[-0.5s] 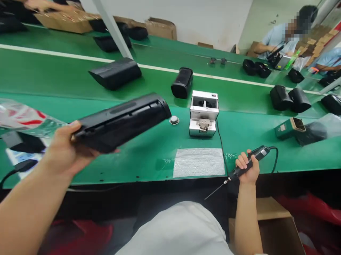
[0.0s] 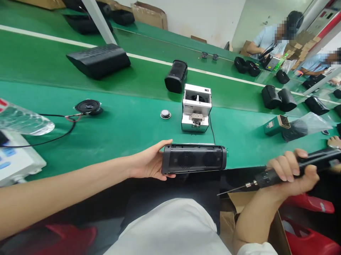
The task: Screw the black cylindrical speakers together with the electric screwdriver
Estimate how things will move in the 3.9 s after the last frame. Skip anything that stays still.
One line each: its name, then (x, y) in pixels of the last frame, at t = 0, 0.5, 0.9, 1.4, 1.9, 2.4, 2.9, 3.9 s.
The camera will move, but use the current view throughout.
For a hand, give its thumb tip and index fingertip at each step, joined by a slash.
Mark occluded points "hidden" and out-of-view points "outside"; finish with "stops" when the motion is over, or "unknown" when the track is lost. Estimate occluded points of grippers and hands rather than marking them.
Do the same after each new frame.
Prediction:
black electric screwdriver: (296, 169) (274, 97) (238, 44) (206, 40) (218, 42) (169, 58) (156, 71) (227, 53)
left hand: (176, 140)/(181, 161) (171, 137)/(163, 162) (172, 173)/(167, 138) (183, 172)/(176, 138) (184, 170)/(174, 136) (184, 170)/(176, 137) (182, 170)/(179, 141) (183, 170)/(177, 139)
right hand: (305, 161)/(307, 158) (267, 74)/(285, 72) (203, 44)/(218, 54) (176, 60)/(183, 52) (195, 51)/(201, 54) (131, 15)/(156, 23) (111, 85)/(149, 91) (197, 17)/(221, 42)

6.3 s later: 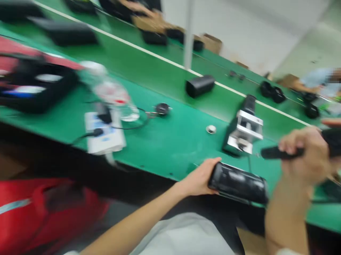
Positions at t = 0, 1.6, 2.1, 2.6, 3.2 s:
black electric screwdriver: hidden outside hidden hidden (329, 127)
black cylindrical speaker: (238, 183) (232, 188) (225, 175) (238, 185) (233, 187)
left hand: (219, 198)/(223, 162) (212, 191)/(214, 161) (216, 199)/(222, 161) (217, 197)/(221, 162) (214, 191)/(219, 162)

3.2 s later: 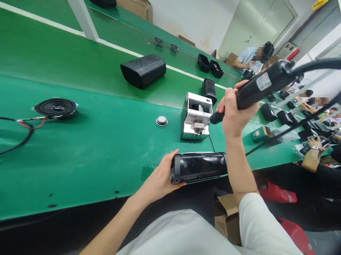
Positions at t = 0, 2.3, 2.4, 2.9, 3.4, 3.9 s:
black electric screwdriver: (253, 91) (273, 109) (304, 112) (243, 83) (231, 75) (245, 80)
black cylindrical speaker: (199, 167) (192, 169) (192, 167) (198, 167) (198, 168) (199, 164)
left hand: (182, 179)/(178, 151) (181, 182)/(178, 153) (178, 178)/(169, 151) (181, 180)/(176, 151) (181, 181)/(177, 150) (184, 179)/(179, 148)
right hand: (227, 88)/(234, 89) (245, 111)/(251, 114) (268, 104)/(273, 106) (223, 75)/(224, 82) (208, 74)/(215, 78) (217, 77)/(226, 84)

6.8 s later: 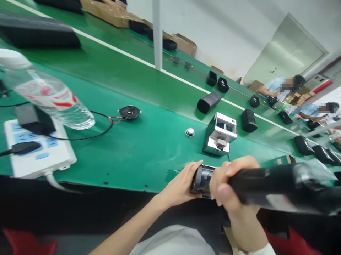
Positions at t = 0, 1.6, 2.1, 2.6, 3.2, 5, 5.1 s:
black electric screwdriver: (269, 188) hidden (271, 211) (290, 187) (312, 159) (312, 217) (318, 223)
black cylindrical speaker: (205, 181) (215, 182) (219, 185) (219, 183) (217, 183) (212, 185) (212, 185)
left hand: (199, 192)/(203, 161) (198, 195)/(199, 158) (201, 198)/(201, 160) (200, 200)/(202, 160) (197, 193)/(200, 160) (196, 192)/(196, 160) (195, 191)/(196, 161)

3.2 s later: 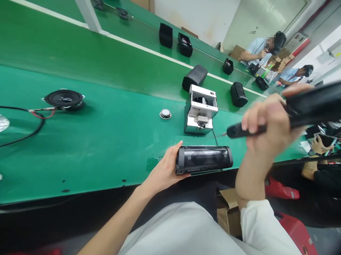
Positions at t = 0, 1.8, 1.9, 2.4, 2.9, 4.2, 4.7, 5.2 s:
black electric screwdriver: (293, 113) (288, 172) (293, 175) (283, 173) (307, 111) (258, 87) (280, 123) (306, 166)
black cylindrical speaker: (204, 159) (200, 162) (200, 162) (198, 163) (203, 160) (201, 160) (198, 160) (197, 160)
left hand: (186, 172)/(182, 142) (185, 172)/(178, 142) (185, 171)/(178, 143) (184, 169)/(179, 144) (186, 171)/(182, 142) (186, 172)/(179, 141) (189, 171)/(175, 141) (188, 171)/(173, 142)
right hand: (258, 94)/(278, 96) (245, 162)/(257, 161) (245, 162)/(257, 165) (242, 162)/(253, 164) (272, 90)/(290, 98) (232, 83)/(245, 84) unknown

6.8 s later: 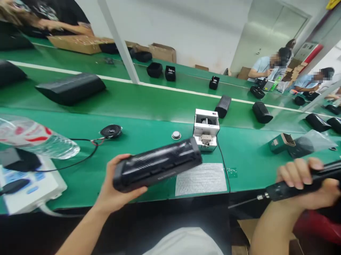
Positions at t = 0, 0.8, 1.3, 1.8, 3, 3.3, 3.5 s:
black electric screwdriver: (304, 183) (246, 177) (244, 178) (248, 174) (300, 151) (253, 104) (233, 100)
black cylindrical speaker: (158, 165) (173, 97) (177, 100) stops
black cylindrical speaker: (223, 106) (223, 106) (229, 107) (236, 108) (206, 179) (208, 182) (209, 181)
left hand: (146, 180)/(129, 155) (175, 104)/(157, 93) unknown
right hand: (339, 183)/(313, 169) (252, 166)/(247, 166) (251, 166)/(245, 165) (252, 163)/(247, 164) (308, 133)/(317, 146) (228, 100)/(236, 99) (213, 101)/(220, 101)

